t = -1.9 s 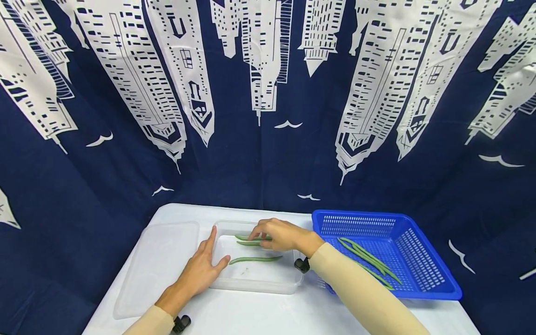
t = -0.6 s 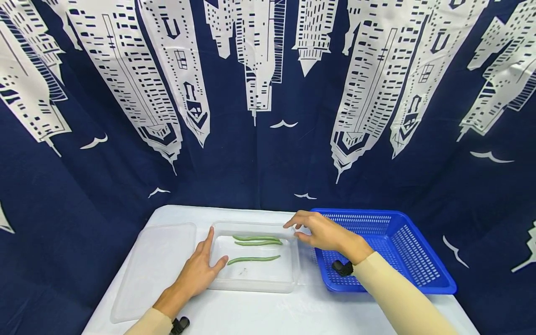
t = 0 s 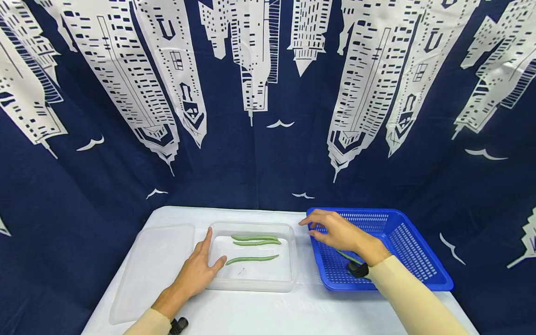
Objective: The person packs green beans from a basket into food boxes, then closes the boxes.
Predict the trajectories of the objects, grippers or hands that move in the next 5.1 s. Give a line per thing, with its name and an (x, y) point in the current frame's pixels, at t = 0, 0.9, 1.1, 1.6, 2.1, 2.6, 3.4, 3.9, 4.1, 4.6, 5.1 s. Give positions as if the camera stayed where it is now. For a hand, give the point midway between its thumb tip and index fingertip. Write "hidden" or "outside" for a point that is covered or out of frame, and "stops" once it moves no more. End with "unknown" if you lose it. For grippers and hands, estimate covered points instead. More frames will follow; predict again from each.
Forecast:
green bean: (360, 264) (360, 264) (360, 264) (360, 264) (359, 264) (357, 261) (357, 255) (354, 250) (352, 247) (343, 242) (332, 236)
right hand: (311, 229) (339, 233) (343, 238) (347, 253) (347, 255) (348, 254) (347, 246) (342, 239) (341, 236) (332, 232) (322, 231)

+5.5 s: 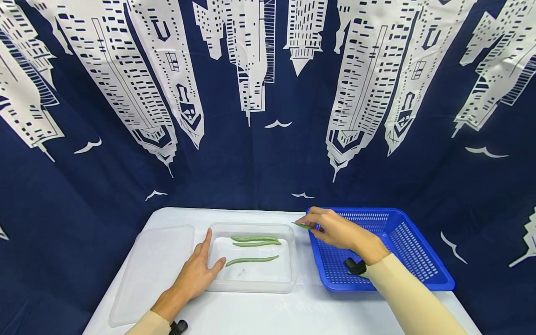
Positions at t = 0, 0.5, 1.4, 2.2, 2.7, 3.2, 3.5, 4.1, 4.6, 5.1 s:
green bean: (317, 233) (301, 232) (272, 237) (259, 245) (256, 249) (251, 254) stops
right hand: (310, 229) (294, 230) (265, 234) (252, 242) (249, 246) (246, 249) (248, 247) (255, 244) (282, 240) (320, 237)

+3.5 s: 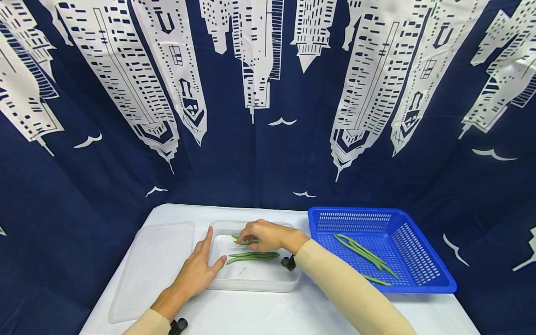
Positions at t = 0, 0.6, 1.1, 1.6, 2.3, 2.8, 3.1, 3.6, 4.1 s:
right hand: (249, 246) (257, 243) (285, 240) (322, 237) (350, 245) stops

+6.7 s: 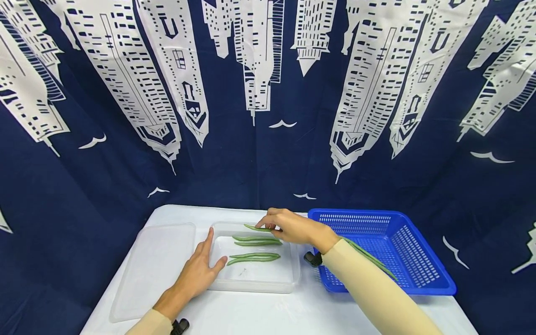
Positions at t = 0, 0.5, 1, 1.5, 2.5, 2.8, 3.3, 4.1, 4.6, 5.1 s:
green bean: (269, 231) (258, 238) (253, 243) (253, 247) stops
right hand: (270, 230) (258, 237) (254, 242) (254, 244) (265, 240) (275, 240) (291, 237) (330, 231) (354, 240) (359, 245)

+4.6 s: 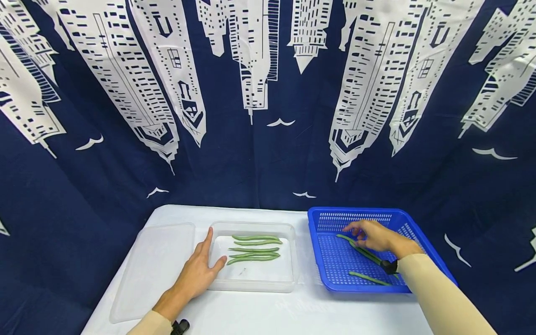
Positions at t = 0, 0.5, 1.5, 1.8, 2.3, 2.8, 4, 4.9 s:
green bean: (362, 248) (361, 247) (350, 232) (340, 230) (316, 230) (286, 235) (251, 261) (253, 269)
right hand: (355, 238) (359, 244) (349, 231) (339, 228) (316, 229) (287, 235) (249, 261) (261, 250)

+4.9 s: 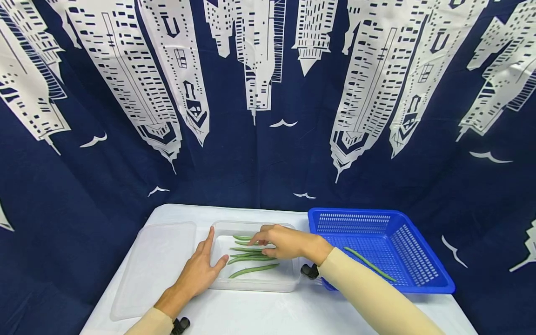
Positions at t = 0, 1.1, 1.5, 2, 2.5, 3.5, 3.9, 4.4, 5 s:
green bean: (370, 264) (370, 264) (370, 264) (370, 264) (369, 261) (358, 248) (348, 241) (334, 237) (302, 238)
right hand: (262, 249) (325, 237) (341, 240) (358, 250) (361, 255) (352, 244) (343, 237) (327, 234) (298, 236)

